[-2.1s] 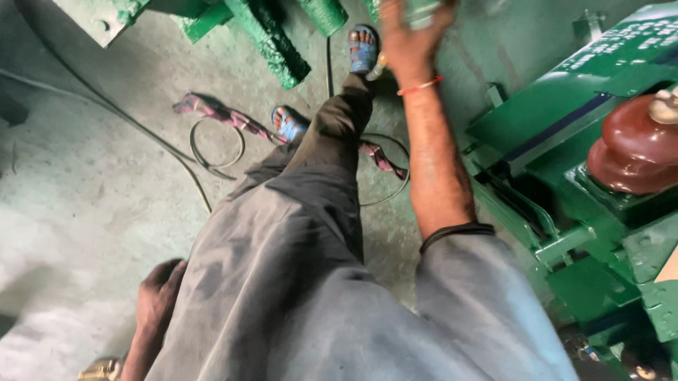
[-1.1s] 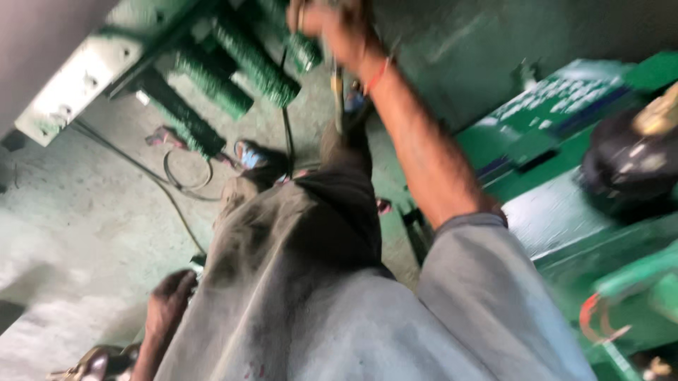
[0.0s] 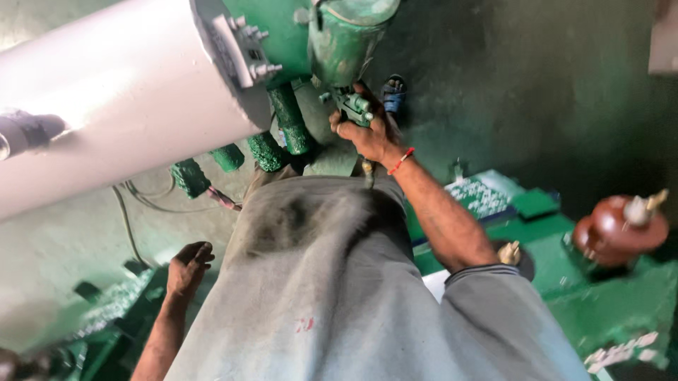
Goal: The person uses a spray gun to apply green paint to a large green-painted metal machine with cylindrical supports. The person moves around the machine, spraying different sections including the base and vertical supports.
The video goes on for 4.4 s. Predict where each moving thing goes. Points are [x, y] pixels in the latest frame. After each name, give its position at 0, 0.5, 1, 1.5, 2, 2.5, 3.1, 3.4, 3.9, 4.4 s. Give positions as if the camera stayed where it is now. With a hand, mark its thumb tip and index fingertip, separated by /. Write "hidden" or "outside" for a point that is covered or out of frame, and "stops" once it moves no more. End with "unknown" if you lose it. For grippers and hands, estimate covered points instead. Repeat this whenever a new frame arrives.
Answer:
green paint spray gun with cup: [345, 58] [337, 29] [307, 45] [318, 75] [363, 34] outside outside outside [419, 16] [422, 24]
long thin air hose: [369, 182] [280, 177] [265, 211] [258, 233] [253, 234] [251, 229] [250, 225] stops
left hand: [206, 245]/[207, 244] [321, 252]/[317, 249] [325, 250]/[322, 247] [324, 251]/[322, 250] [339, 235]/[336, 234] [334, 236]/[333, 235] [337, 232]/[337, 231] stops
right hand: [342, 131]/[337, 106] [365, 101]/[352, 83] [329, 112]/[317, 96] [334, 130]/[326, 125] [368, 113]/[363, 105] [374, 76]/[370, 64] [397, 95]/[393, 93] [416, 94]/[415, 70] [415, 107]/[413, 96] [417, 112]/[417, 102]

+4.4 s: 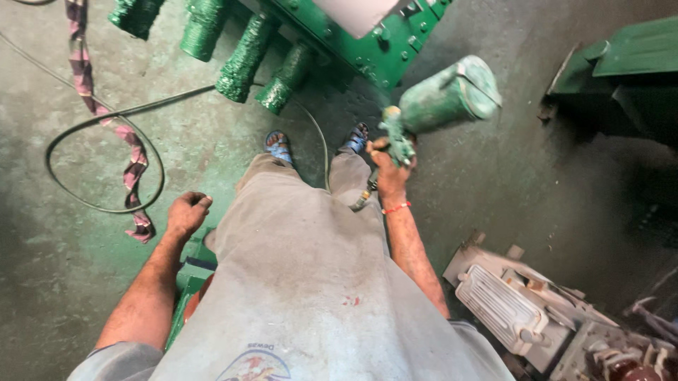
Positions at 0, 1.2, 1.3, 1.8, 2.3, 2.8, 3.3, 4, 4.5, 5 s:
green paint spray gun with cup: [426, 108] [494, 91] [504, 86] [476, 57] [470, 37] [482, 33] [455, 14] outside [475, 20] outside
long thin air hose: [180, 97] [184, 95] [186, 95] [197, 90] [189, 92] [188, 89] [199, 85] [422, 121] [444, 130] [437, 110]
left hand: [210, 197]/[206, 198] [208, 205]/[198, 201] [207, 203]/[196, 199] [229, 188]/[220, 185] [217, 189]/[210, 189] [222, 175]/[217, 176] [222, 173]/[218, 174] [313, 205]/[304, 204] [327, 229]/[321, 233] [305, 208]/[300, 210]
right hand: [379, 151]/[386, 145] [425, 129]/[439, 121] [432, 126]/[443, 118] [420, 108]/[427, 100] [416, 88]/[421, 80] [421, 94]/[424, 88] [409, 84]/[412, 77] [456, 67]/[459, 47] [470, 87]/[467, 63] [494, 58]/[493, 48]

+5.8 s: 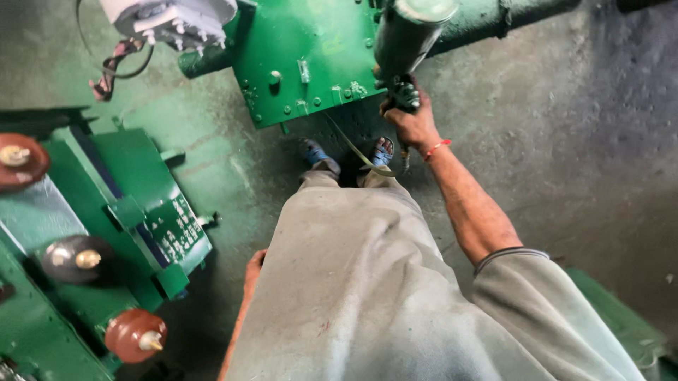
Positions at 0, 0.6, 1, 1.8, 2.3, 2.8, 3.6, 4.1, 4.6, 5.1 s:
green paint spray gun with cup: [405, 51] [433, 68] [464, 56] outside outside outside outside [303, 24] [300, 36] [288, 33]
long thin air hose: [355, 151] [375, 167] [354, 158] [377, 286] [401, 239] [404, 209] [433, 187] [427, 196] [430, 196] [419, 191]
left hand: [274, 252]/[275, 249] [289, 241]/[288, 242] [316, 185]/[309, 171] [386, 282]/[379, 281] [404, 293]/[404, 307] [405, 277]/[402, 296] [465, 254]/[473, 271] [468, 261]/[473, 271] [476, 250]/[477, 266] [471, 243]/[489, 263]
right hand: [387, 117]/[390, 87] [419, 136]/[419, 111] [434, 145]/[436, 110] [430, 65]/[414, 43] [425, 41]/[408, 5] [399, 26]/outside [385, 14]/outside [355, 52]/[313, 30] [356, 53]/[316, 30] [332, 49]/[290, 29]

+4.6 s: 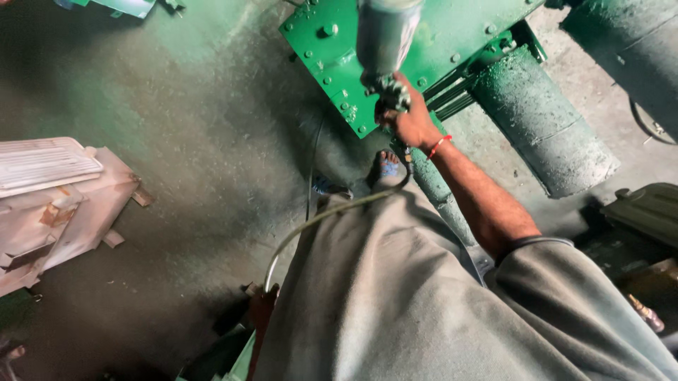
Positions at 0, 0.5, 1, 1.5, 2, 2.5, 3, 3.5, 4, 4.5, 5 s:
green paint spray gun with cup: [386, 53] [383, 41] [370, 39] [363, 65] [367, 80] [425, 116] [372, 87] [389, 89] [511, 41] [501, 30] [455, 69]
long thin air hose: [309, 223] [309, 213] [310, 220] [312, 234] [309, 236] [352, 265] [345, 257] [403, 266] [421, 254] [419, 250] [407, 262]
left hand: [281, 279]/[269, 286] [284, 273]/[276, 293] [288, 291]/[289, 289] [297, 312]/[294, 317] [293, 307]/[291, 323] [323, 319]/[317, 334] [336, 332]/[334, 351] [410, 340]/[409, 362] [406, 318]/[405, 337] [416, 329]/[420, 349] [405, 337]/[408, 357]
right hand: [391, 111]/[397, 66] [385, 89]/[387, 42] [374, 91]/[371, 42] [368, 104]/[361, 64] [365, 115]/[359, 70] [420, 159]/[416, 124] [385, 126]/[374, 88] [420, 130]/[408, 92] [504, 105]/[500, 65] [500, 102]/[491, 62] [475, 126]/[459, 98]

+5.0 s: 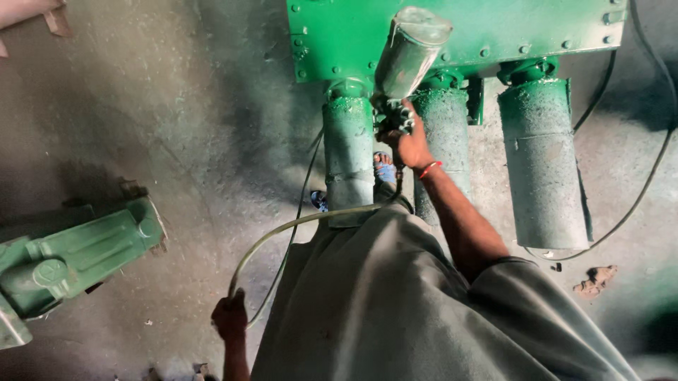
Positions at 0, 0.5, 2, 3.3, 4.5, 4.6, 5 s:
green paint spray gun with cup: [405, 72] [370, 62] [482, 18] [464, 14] hidden hidden hidden
long thin air hose: [286, 226] [267, 221] [312, 197] [290, 174] [288, 172] [283, 163] [281, 166]
left hand: [243, 286]/[236, 305] [225, 283]/[220, 303] [272, 267]/[266, 284] [251, 260]/[242, 280] [227, 243]/[215, 254] [223, 240]/[212, 252] [221, 240]/[211, 252]
right hand: [395, 131]/[395, 100] [359, 130]/[363, 92] [445, 89]/[459, 47] [435, 41]/[469, 19] unknown

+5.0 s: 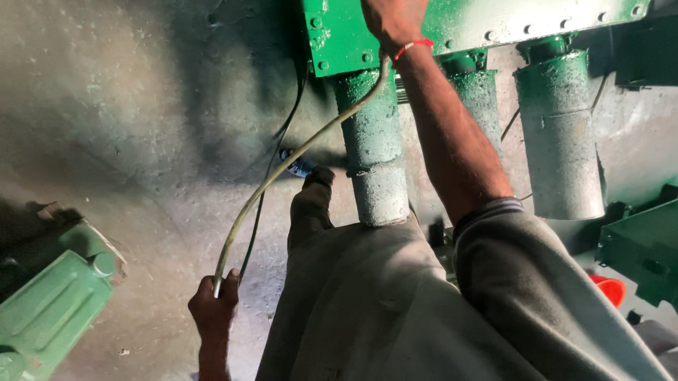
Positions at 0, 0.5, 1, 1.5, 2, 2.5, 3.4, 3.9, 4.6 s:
green paint spray gun with cup: hidden [513, 8] outside outside outside outside outside outside outside
long thin air hose: [281, 169] [299, 168] [322, 179] [315, 171] [307, 177] [312, 175] [351, 164] [360, 155] [370, 153]
left hand: [234, 272]/[223, 288] [239, 276]/[230, 293] [278, 287]/[269, 306] [297, 307]/[288, 330] [293, 315]/[282, 338] [301, 310]/[294, 330] [336, 285]/[327, 306] [352, 278]/[338, 291] [351, 276]/[338, 297]
right hand: [381, 4]/outside [476, 35]/outside [487, 22]/outside [488, 25]/outside [462, 31]/outside [482, 32]/outside outside outside outside

